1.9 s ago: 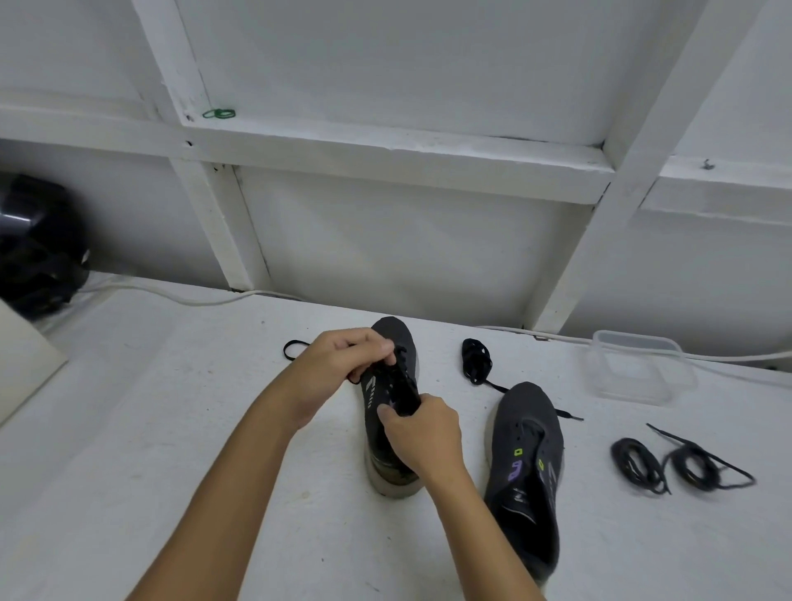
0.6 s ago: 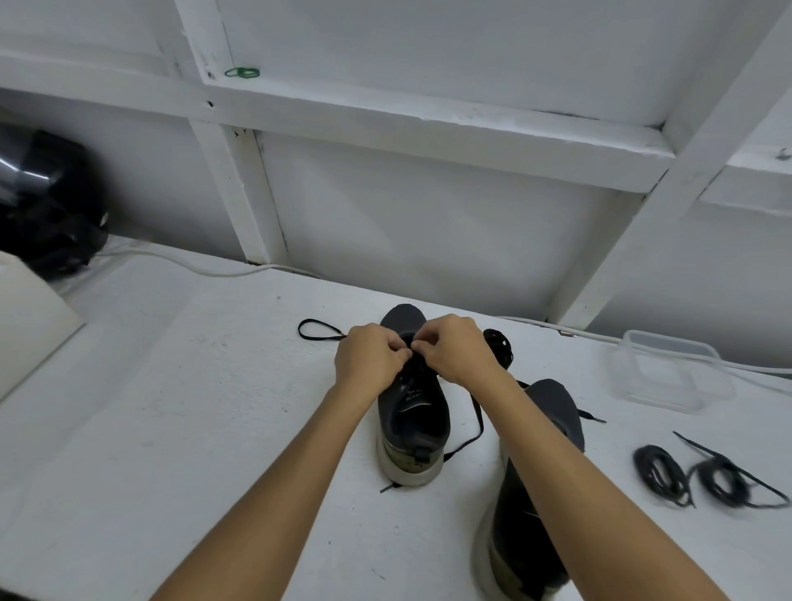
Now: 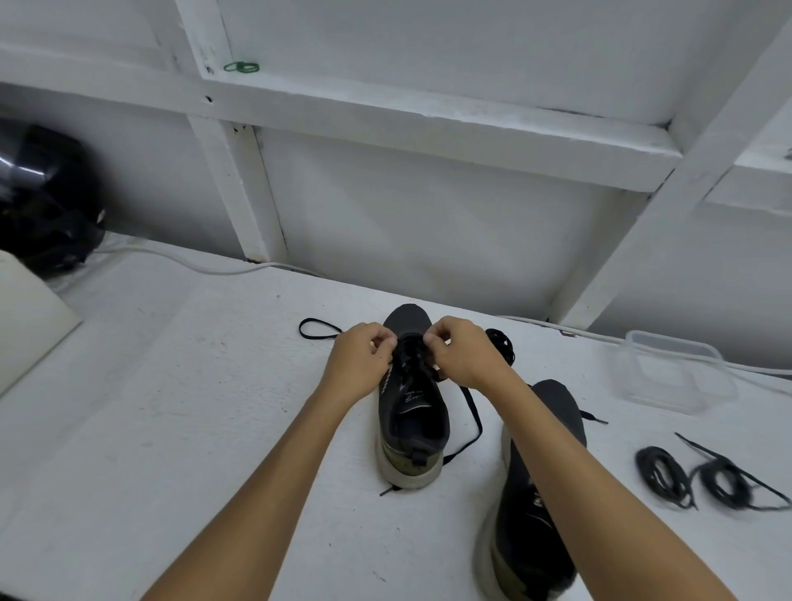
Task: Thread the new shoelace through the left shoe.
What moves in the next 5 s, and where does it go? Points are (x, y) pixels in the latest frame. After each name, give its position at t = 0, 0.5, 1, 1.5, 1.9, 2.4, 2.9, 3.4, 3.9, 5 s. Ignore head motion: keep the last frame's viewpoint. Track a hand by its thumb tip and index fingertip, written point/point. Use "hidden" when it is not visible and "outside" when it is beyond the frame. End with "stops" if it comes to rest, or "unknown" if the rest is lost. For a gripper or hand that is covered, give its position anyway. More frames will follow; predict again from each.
black flat shoelace: (410, 356) (413, 356) (413, 356) (411, 356) (410, 355) (413, 357) (415, 360) (413, 360) (412, 361) (418, 373)
left hand: (392, 339)/(394, 339) (397, 342)/(396, 346) (404, 345)/(404, 345) (400, 346)/(403, 350) (397, 345)/(400, 348) (388, 349)/(390, 357) (390, 357)/(404, 350) (400, 359)/(403, 361) (403, 355)/(400, 352) (416, 376)/(414, 378)
right hand: (430, 333)/(428, 342) (426, 336)/(428, 342) (420, 347)/(420, 349) (417, 343)/(415, 340) (425, 341)/(422, 344) (435, 344)/(436, 355) (437, 362)/(437, 368) (425, 354)/(423, 361) (419, 354)/(420, 357) (425, 372)/(424, 380)

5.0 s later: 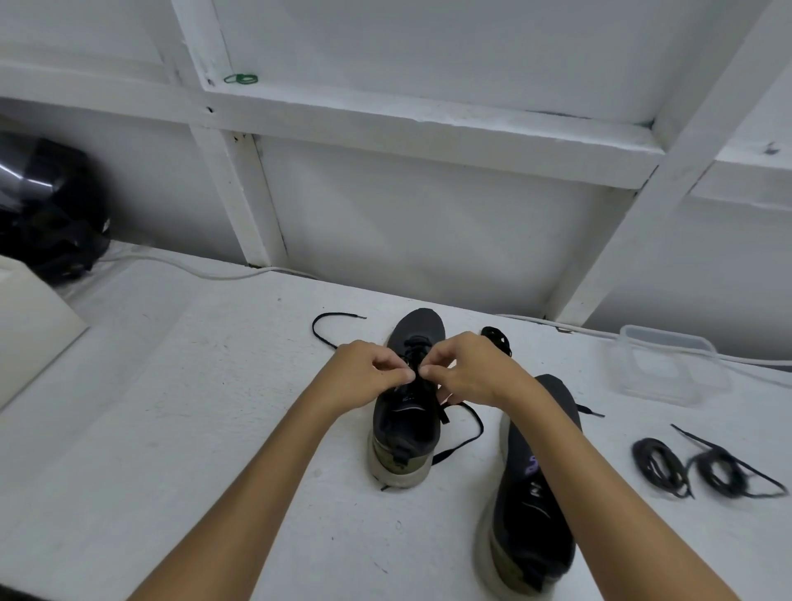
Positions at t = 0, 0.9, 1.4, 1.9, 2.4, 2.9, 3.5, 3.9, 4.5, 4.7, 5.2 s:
left hand: (414, 372)/(412, 374) (415, 372)/(414, 373) (411, 362)/(410, 371) (399, 355)/(403, 359) (394, 361)/(400, 365) (396, 358)/(402, 362) (396, 361)/(401, 367) (391, 362)/(395, 368) (392, 400)/(390, 407) (390, 393)/(387, 406) (414, 397)/(397, 380)
right hand: (422, 368)/(421, 376) (425, 368)/(424, 375) (420, 366)/(424, 373) (433, 360)/(428, 369) (441, 360)/(437, 374) (422, 356)/(425, 369) (432, 358)/(428, 370) (438, 359)/(432, 371) (437, 395)/(436, 417) (430, 401)/(427, 421) (423, 393)/(435, 388)

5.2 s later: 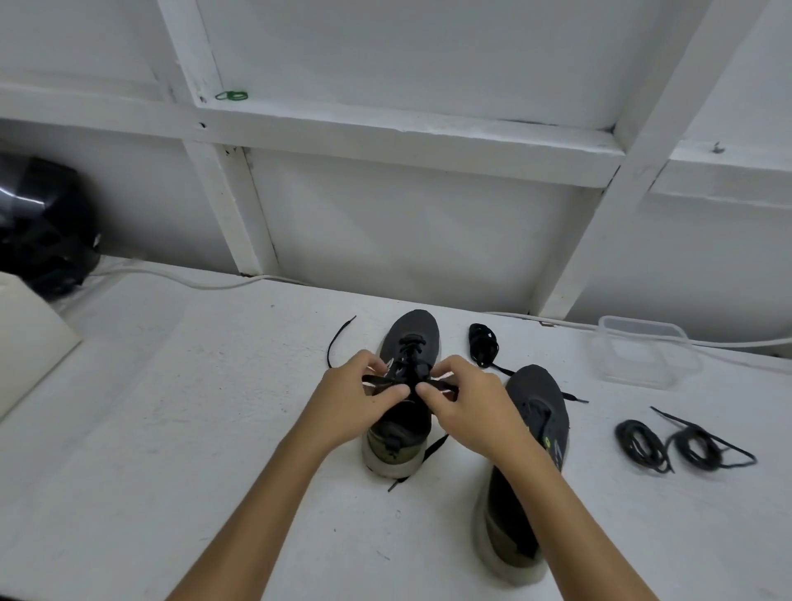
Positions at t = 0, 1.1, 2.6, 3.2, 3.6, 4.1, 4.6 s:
black flat shoelace: (410, 377) (411, 373) (401, 366) (414, 357) (415, 354) (423, 361) (420, 360)
left hand: (408, 389)/(391, 374) (383, 369)/(388, 379) (369, 318)/(391, 302) (389, 365)/(405, 339) (403, 340)/(415, 330) (415, 371)/(408, 360) (409, 365)/(395, 360)
right hand: (416, 384)/(428, 379) (447, 374)/(441, 388) (403, 336)/(400, 344) (414, 330)/(413, 340) (418, 337)/(411, 341) (427, 334)/(422, 338) (428, 338)/(430, 342)

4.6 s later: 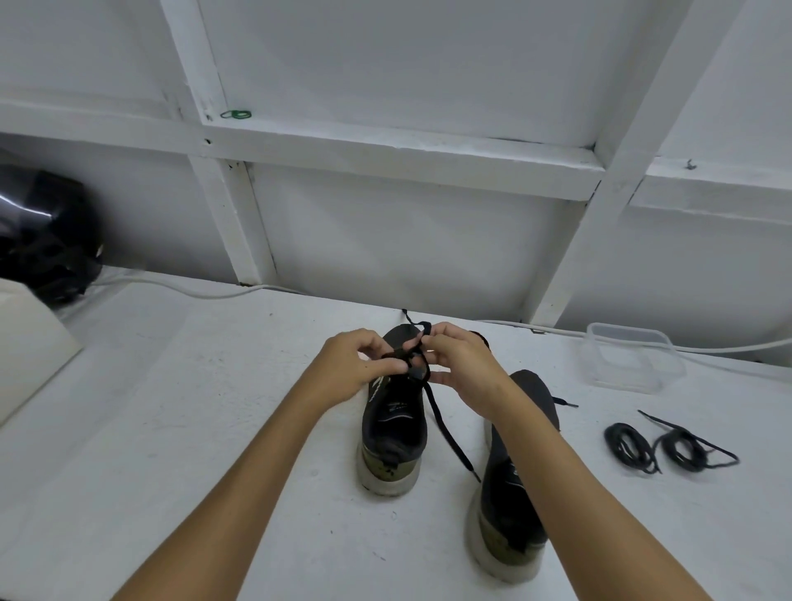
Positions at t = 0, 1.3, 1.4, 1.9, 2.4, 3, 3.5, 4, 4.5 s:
black flat shoelace: (415, 363) (403, 377) (402, 380) (397, 383) (399, 374) (401, 366) (406, 363) (401, 368) (402, 369)
left hand: (404, 368)/(390, 364) (389, 382)/(399, 375) (384, 385)/(392, 385) (346, 377)/(351, 383) (347, 374)/(357, 361) (394, 368)/(389, 349) (397, 364)/(403, 353) (401, 355)/(400, 366) (394, 370)/(403, 364)
right hand: (422, 343)/(424, 346) (417, 390)/(415, 392) (416, 386)/(416, 389) (438, 402)/(442, 402) (464, 383)/(446, 367) (410, 360)/(425, 346) (403, 368)/(397, 360) (411, 367)/(401, 363) (409, 378)/(404, 370)

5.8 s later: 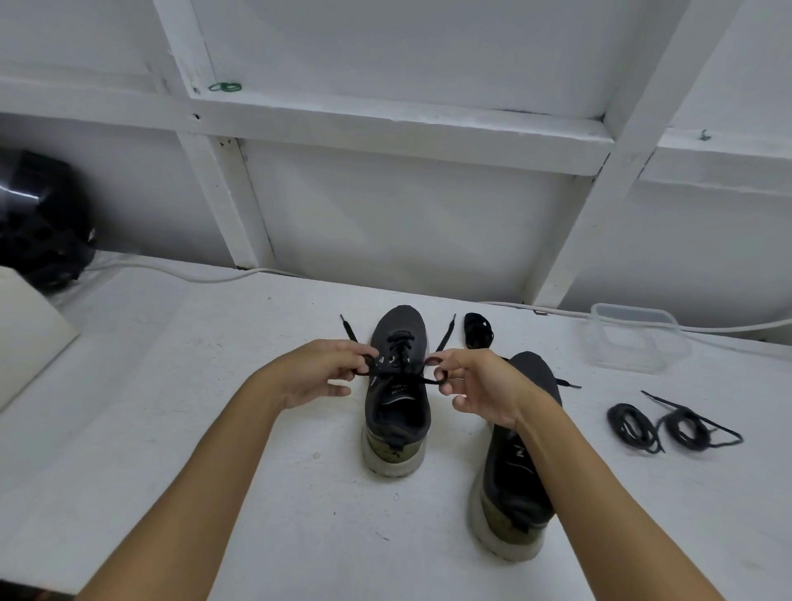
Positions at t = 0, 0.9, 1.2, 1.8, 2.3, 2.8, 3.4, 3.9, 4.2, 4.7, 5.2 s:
black flat shoelace: (400, 371) (394, 361) (397, 365) (398, 362) (395, 362) (397, 362) (399, 373) (400, 369) (398, 349) (408, 335) (413, 329)
left hand: (364, 364)/(378, 359) (329, 337)/(331, 346) (344, 342)/(344, 355) (332, 339)/(333, 355) (315, 339)/(319, 345) (330, 325)/(341, 334) (347, 321)/(353, 331) (337, 320)/(347, 322) (381, 296)/(389, 286) (414, 288)/(417, 288) (409, 350)/(407, 331)
right hand: (437, 370)/(425, 370) (453, 356)/(455, 362) (443, 357)/(436, 371) (460, 340)/(460, 354) (459, 343)/(456, 357) (443, 327)/(434, 331) (448, 349)/(435, 365) (455, 328)/(437, 324) (424, 327)/(428, 317) (394, 325)/(404, 334) (408, 318)/(402, 317)

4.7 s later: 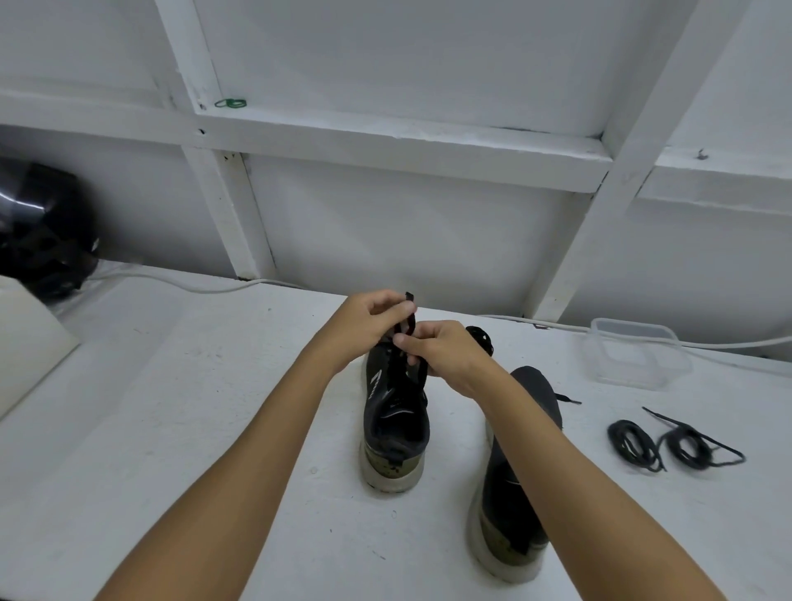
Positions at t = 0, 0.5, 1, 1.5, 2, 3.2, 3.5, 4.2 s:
black flat shoelace: (407, 349) (412, 344) (410, 343) (414, 353) (414, 358) (395, 376) (397, 382) (393, 383)
left hand: (413, 303)/(417, 303) (408, 365)/(406, 345) (408, 354)/(411, 348) (401, 366)/(407, 368) (401, 360)/(407, 369) (346, 365)/(353, 364) (334, 367)/(339, 372) (379, 384)/(377, 385)
right hand: (394, 339)/(403, 349) (407, 332)/(401, 331) (407, 338)/(397, 332) (418, 345)/(405, 334) (423, 352)/(409, 351) (429, 375)/(432, 387) (442, 393)/(444, 406) (422, 393)/(419, 396)

